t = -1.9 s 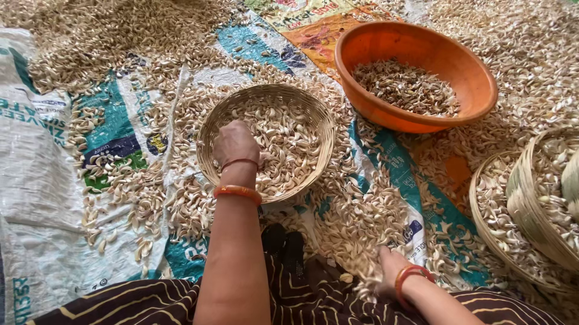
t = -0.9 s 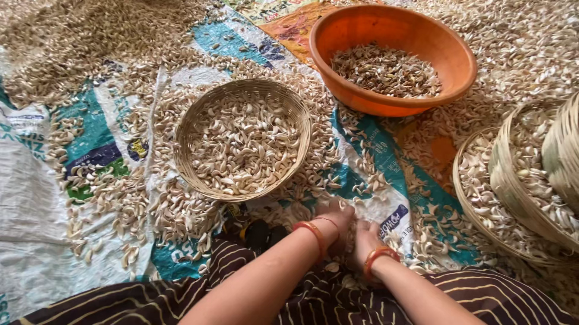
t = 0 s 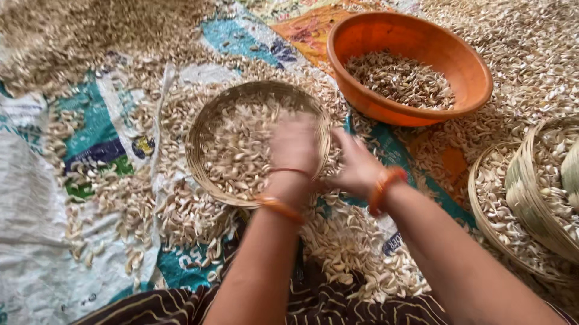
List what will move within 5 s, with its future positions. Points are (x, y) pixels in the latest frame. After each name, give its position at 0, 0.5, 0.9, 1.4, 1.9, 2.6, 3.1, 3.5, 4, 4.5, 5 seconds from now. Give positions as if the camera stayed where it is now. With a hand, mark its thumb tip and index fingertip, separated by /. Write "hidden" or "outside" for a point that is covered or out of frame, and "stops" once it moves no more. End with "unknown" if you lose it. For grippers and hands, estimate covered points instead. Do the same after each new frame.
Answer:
shallow round wicker basket of garlic cloves: (258, 144) (258, 144) (258, 144) (258, 144) (258, 144) (258, 144) (268, 140) (208, 132) (214, 118) stops
handful of garlic cloves: hidden hidden hidden (369, 244) (376, 227) (268, 167) hidden hidden hidden hidden hidden
left hand: (314, 150)/(308, 132) (374, 236)/(366, 218) (383, 197)/(386, 180) (341, 224)/(341, 202) (373, 256)/(366, 222) (267, 133)/(235, 119) (339, 146)/(325, 114) (267, 127)/(270, 103) (221, 184)/(196, 189) (326, 161)/(322, 146) (333, 158)/(334, 155)
right hand: (319, 190)/(333, 127) (369, 242)/(376, 229) (372, 221)/(393, 183) (394, 279)/(399, 224) (367, 252)/(370, 221) (282, 196)/(285, 155) (330, 233)/(336, 181) (366, 235)/(375, 193) (340, 224)/(345, 193) (346, 219)/(351, 188) (372, 196)/(376, 182)

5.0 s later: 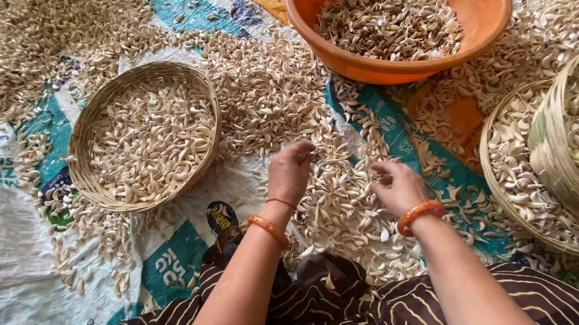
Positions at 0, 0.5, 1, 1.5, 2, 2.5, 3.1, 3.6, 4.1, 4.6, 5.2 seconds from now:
left hand: (312, 153)/(314, 148) (291, 192)/(291, 194) (310, 183)/(314, 181) (344, 170)/(347, 169) (362, 171)/(363, 168) (358, 171)/(362, 167) (363, 166)/(362, 162) (359, 163)/(365, 155) (392, 185)/(393, 179) (354, 206)/(343, 175) (384, 207)/(385, 204)
right hand: (370, 187)/(373, 168) (343, 228)/(355, 220) (355, 210)/(361, 210) (384, 185)/(385, 171) (378, 178)/(380, 170) (377, 177)/(373, 168) (374, 171)/(377, 167) (383, 166)/(378, 163) (393, 166)/(381, 173) (413, 157)/(405, 166) (400, 168)/(396, 169)

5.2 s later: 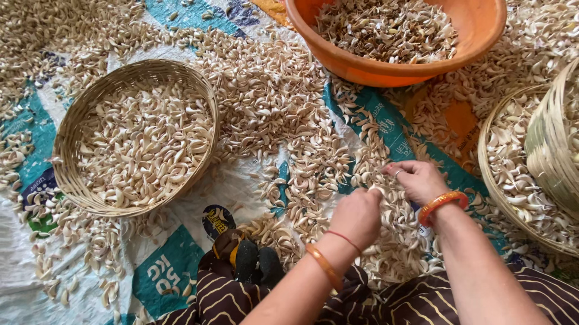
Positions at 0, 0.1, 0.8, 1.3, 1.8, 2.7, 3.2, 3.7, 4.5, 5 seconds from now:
left hand: (374, 207)/(376, 205) (378, 227)/(383, 218) (329, 180)/(332, 181) (348, 165)/(344, 149) (368, 214)/(357, 188) (322, 150)/(329, 146) (320, 141)/(322, 142) (331, 193)/(330, 188) (338, 181)/(338, 183) (303, 182)/(302, 172)
right hand: (389, 169)/(384, 171) (386, 172)/(381, 173) (387, 193)/(396, 193) (376, 201)/(376, 194) (376, 190)/(378, 185) (362, 191)/(362, 182) (344, 205)/(336, 195) (345, 197)/(343, 188) (348, 182)/(342, 183) (362, 169)/(345, 178)

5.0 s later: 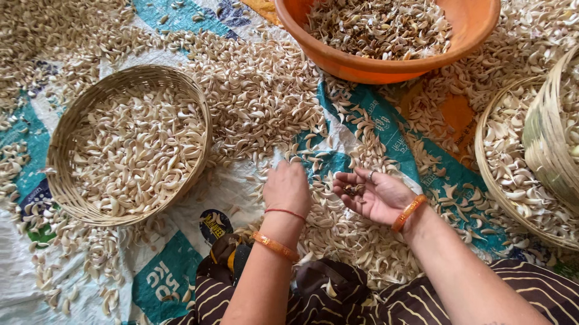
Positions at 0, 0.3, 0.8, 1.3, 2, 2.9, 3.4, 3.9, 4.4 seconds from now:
small bunch of brown garlic scraps: (355, 190) (383, 166) hidden hidden hidden hidden hidden (340, 170) (340, 157)
left hand: (301, 183)/(300, 172) (367, 228)/(361, 206) (328, 107)/(321, 86) (340, 158)/(342, 150) (295, 152)/(299, 145) (306, 148)/(305, 148) (289, 144)/(289, 142) (294, 150)/(295, 151) (318, 140)/(324, 131)
right hand: (360, 168)/(343, 177) (384, 150)/(371, 155) (369, 159)/(356, 163) (369, 160)/(360, 162) (357, 185)/(358, 177) (347, 192)/(347, 188) (332, 179)/(335, 175) (346, 148)/(330, 158) (357, 138)/(334, 142)

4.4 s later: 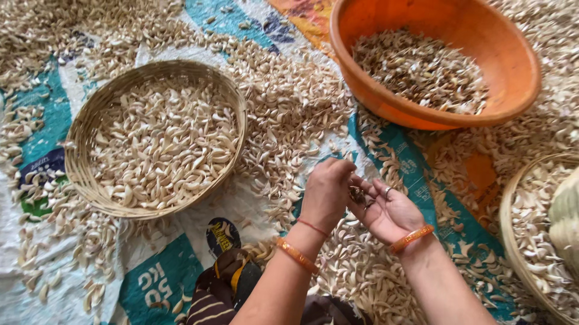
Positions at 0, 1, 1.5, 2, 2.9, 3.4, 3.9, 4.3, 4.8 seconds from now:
left hand: (347, 177)/(353, 170) (287, 153)/(269, 136) (355, 209)/(353, 185) (335, 178)/(331, 187) (306, 178)/(310, 174) (291, 223)/(278, 190) (276, 192)/(284, 192) (296, 195)/(299, 196) (286, 187)/(286, 181)
right hand: (379, 180)/(357, 180) (285, 143)/(284, 129) (371, 211)/(362, 189) (393, 204)/(391, 197) (360, 206)/(363, 199) (327, 264)/(308, 232) (369, 214)/(362, 202) (368, 198)/(375, 202) (378, 201)/(378, 194)

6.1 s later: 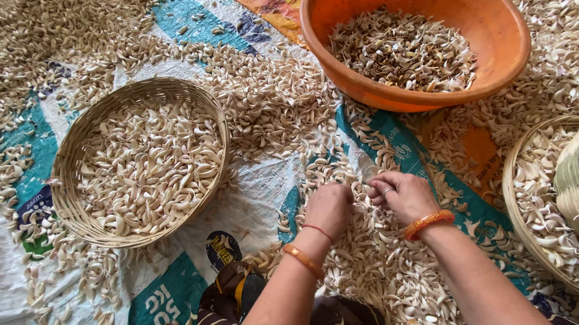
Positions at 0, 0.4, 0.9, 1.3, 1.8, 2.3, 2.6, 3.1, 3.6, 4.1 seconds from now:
left hand: (350, 200)/(348, 199) (334, 186)/(342, 184) (341, 202)/(344, 204) (341, 189)/(342, 192) (349, 188)/(353, 188) (352, 175)/(351, 175) (336, 157)/(333, 156) (351, 219)/(355, 208) (316, 111)/(290, 90) (289, 157)/(291, 153)
right hand: (377, 184)/(371, 182) (374, 188)/(372, 183) (371, 190)/(375, 186) (363, 212)/(363, 204) (370, 215)/(365, 198) (359, 187)/(355, 173) (404, 138)/(444, 103) (372, 229)/(376, 215) (338, 232)/(330, 194) (364, 192)/(367, 182)

